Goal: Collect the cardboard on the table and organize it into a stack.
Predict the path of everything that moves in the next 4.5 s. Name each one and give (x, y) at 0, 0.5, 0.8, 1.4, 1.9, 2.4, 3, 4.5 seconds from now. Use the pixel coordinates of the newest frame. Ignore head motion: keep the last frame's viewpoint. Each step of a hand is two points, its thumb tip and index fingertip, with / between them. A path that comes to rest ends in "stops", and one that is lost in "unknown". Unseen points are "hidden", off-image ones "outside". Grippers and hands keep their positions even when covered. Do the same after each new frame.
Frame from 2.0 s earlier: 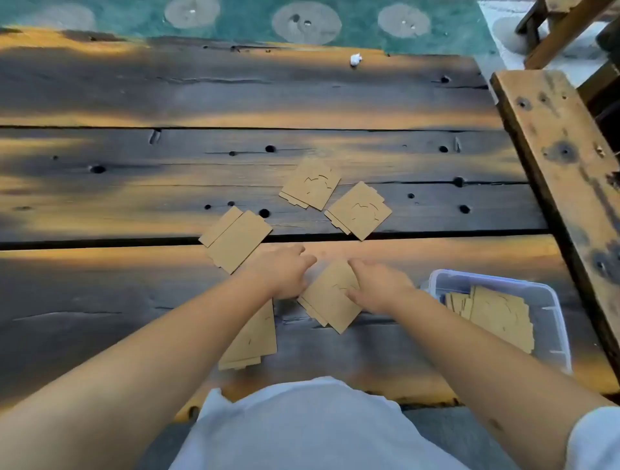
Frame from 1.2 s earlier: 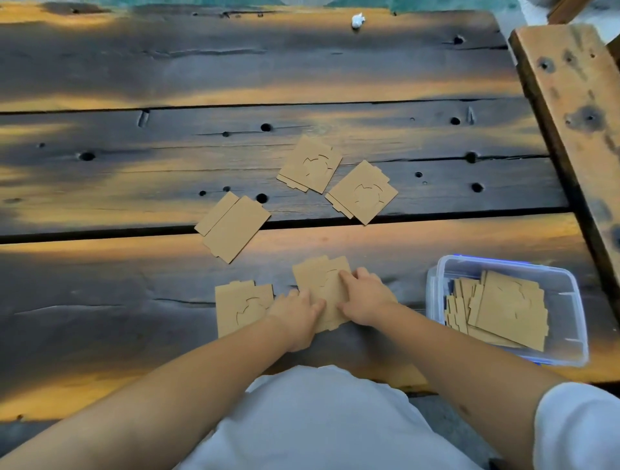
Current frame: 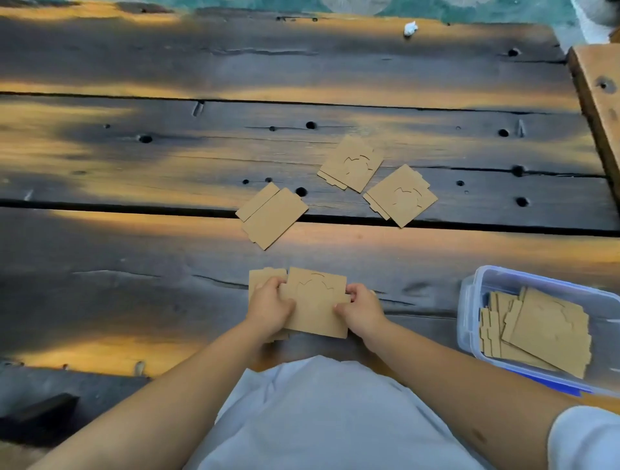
brown cardboard piece: (316, 302) (281, 307) (285, 307) (268, 261) (267, 219) (268, 221) (295, 231) (397, 201)
brown cardboard piece: (264, 284) (264, 276) (272, 342) (254, 292) hidden hidden hidden hidden
brown cardboard piece: (271, 215) (271, 215) (271, 215) (271, 215) (271, 215) (278, 194) hidden hidden
brown cardboard piece: (401, 195) (401, 195) (401, 195) (401, 195) (401, 195) (401, 195) (401, 195) (414, 174)
left hand: (290, 298)/(289, 281) (257, 306)/(252, 295) (269, 304)/(265, 299) (247, 260)/(249, 248) (252, 222)/(247, 213) (252, 222)/(239, 201) (280, 227)/(270, 210) (389, 201)/(368, 194)
right hand: (337, 305)/(339, 291) (297, 311)/(305, 295) (292, 308)/(307, 292) (280, 265)/(294, 248) (279, 221)/(291, 206) (281, 221)/(298, 191) (302, 234)/(319, 221) (403, 207)/(423, 182)

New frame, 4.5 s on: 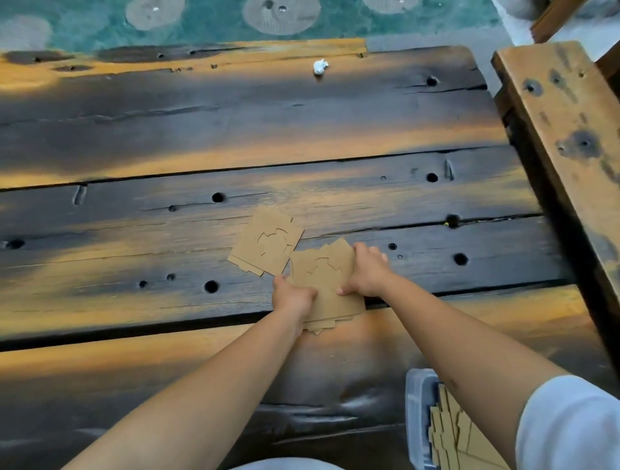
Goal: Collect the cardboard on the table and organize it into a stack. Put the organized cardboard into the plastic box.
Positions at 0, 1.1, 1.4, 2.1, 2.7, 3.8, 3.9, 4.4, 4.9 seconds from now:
brown cardboard piece: (325, 283) (270, 244) (268, 250) (245, 389) (245, 460) outside outside outside outside
brown cardboard piece: (265, 241) (268, 210) hidden hidden hidden hidden hidden hidden hidden
left hand: (314, 287)/(291, 278) (267, 244)/(230, 199) (261, 250)/(234, 206) (226, 394)/(220, 359) outside/(218, 438) outside/(234, 450) outside/(233, 443) outside/(233, 468) outside/(242, 455)
right hand: (332, 291)/(354, 252) (271, 253)/(298, 233) (267, 257)/(295, 233) (262, 397)/(271, 351) (272, 461)/(271, 432) (294, 469)/(291, 453) (293, 467)/(291, 453) (303, 462)/(299, 469) (316, 456)/(312, 453)

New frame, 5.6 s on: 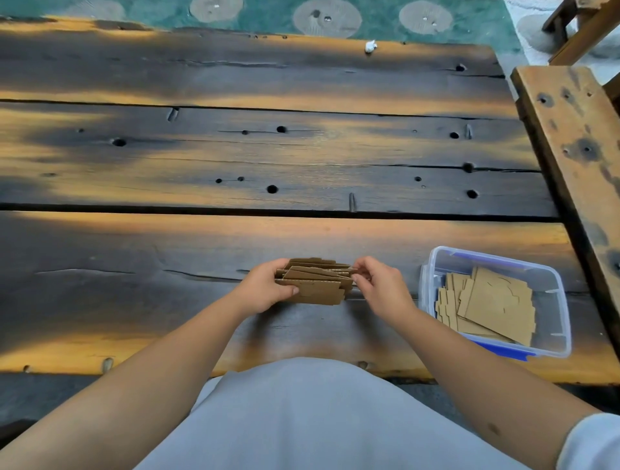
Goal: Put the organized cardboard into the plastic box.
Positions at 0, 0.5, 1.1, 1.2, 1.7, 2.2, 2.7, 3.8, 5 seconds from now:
brown cardboard piece: (314, 290) (314, 292) (312, 294) (313, 294) (314, 295) (309, 293) (289, 290) (305, 304) (311, 294)
left hand: (295, 290)/(304, 273) (294, 291)/(299, 278) (294, 291)/(302, 280) (294, 292)/(303, 280) (296, 292)/(308, 280) (292, 290)/(302, 273) (280, 285)/(286, 271) (294, 301)/(302, 279) (291, 288)/(299, 275)
right hand: (355, 276)/(352, 273) (352, 282)/(349, 280) (368, 248)/(359, 243) (358, 251)/(345, 242) (367, 270)/(375, 234) (400, 232)/(397, 222) (350, 273)/(339, 260) (315, 300)/(323, 291) (374, 224)/(374, 213)

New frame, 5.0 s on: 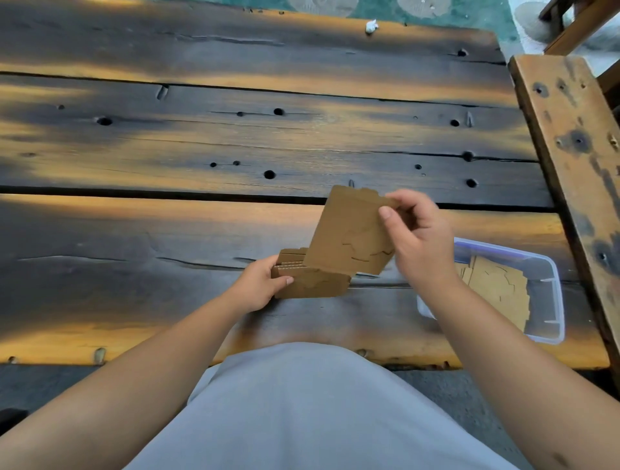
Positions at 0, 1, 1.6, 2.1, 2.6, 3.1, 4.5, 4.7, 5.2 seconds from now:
brown cardboard piece: (312, 282) (304, 284) (311, 285) (312, 284) (300, 288) (307, 289) (312, 292) (311, 288) (310, 287)
left hand: (292, 277)/(299, 264) (292, 290)/(301, 272) (297, 290)/(302, 270) (293, 284)/(297, 274) (286, 290)/(295, 275) (293, 289)/(298, 276) (294, 297)/(290, 278) (292, 288)/(285, 277) (287, 290)/(281, 280)
right hand: (383, 211)/(384, 199) (316, 280)/(318, 248) (328, 264)/(326, 265) (404, 200)/(410, 172) (322, 283)/(308, 273) (316, 288)/(332, 248) (329, 296)/(339, 284) (329, 296)/(338, 279) (328, 293)/(335, 288)

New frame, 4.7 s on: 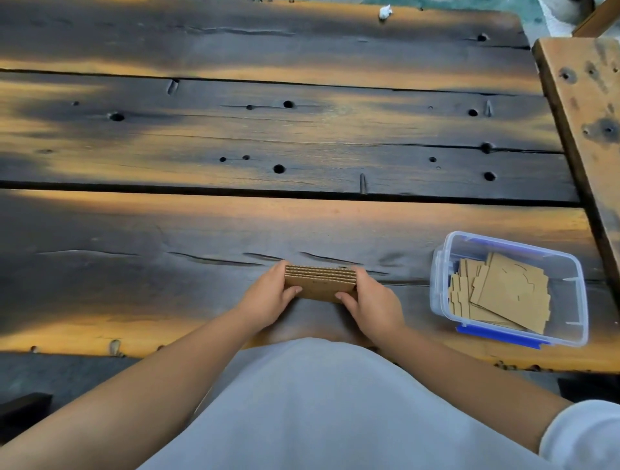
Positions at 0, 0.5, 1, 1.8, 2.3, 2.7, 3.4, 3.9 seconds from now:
brown cardboard piece: (320, 285) (319, 284) (334, 292) (414, 330) (529, 314) (534, 295) (504, 294) (517, 294)
left hand: (301, 284)/(293, 273) (295, 286)/(290, 276) (307, 286)/(300, 271) (386, 307)/(378, 285) (487, 297)/(482, 270) (494, 285)/(491, 265) (473, 288)/(461, 277) (494, 285)/(475, 265)
right hand: (338, 292)/(348, 276) (338, 290)/(345, 285) (354, 298)/(367, 279) (435, 338)/(462, 318) (536, 319)/(556, 300) (544, 298)/(553, 283) (522, 301)/(521, 288) (524, 296)/(529, 280)

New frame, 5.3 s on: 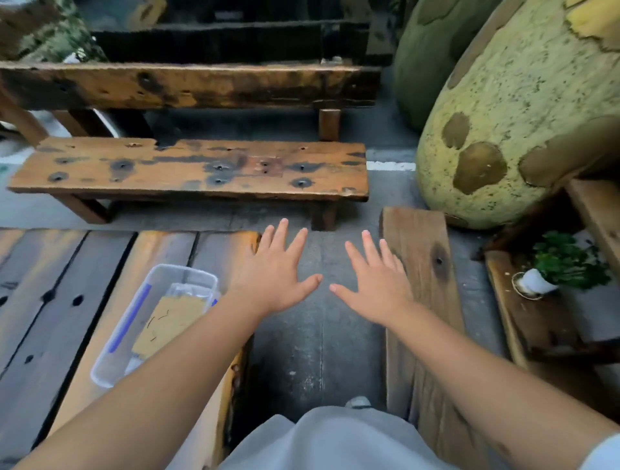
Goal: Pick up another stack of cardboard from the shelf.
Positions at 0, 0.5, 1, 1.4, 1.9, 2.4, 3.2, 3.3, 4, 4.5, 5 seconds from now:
left hand: (321, 273)/(303, 226) (484, 270)/(486, 225) outside outside outside outside unknown
right hand: (331, 284)/(349, 241) (490, 279)/(519, 254) outside outside unknown

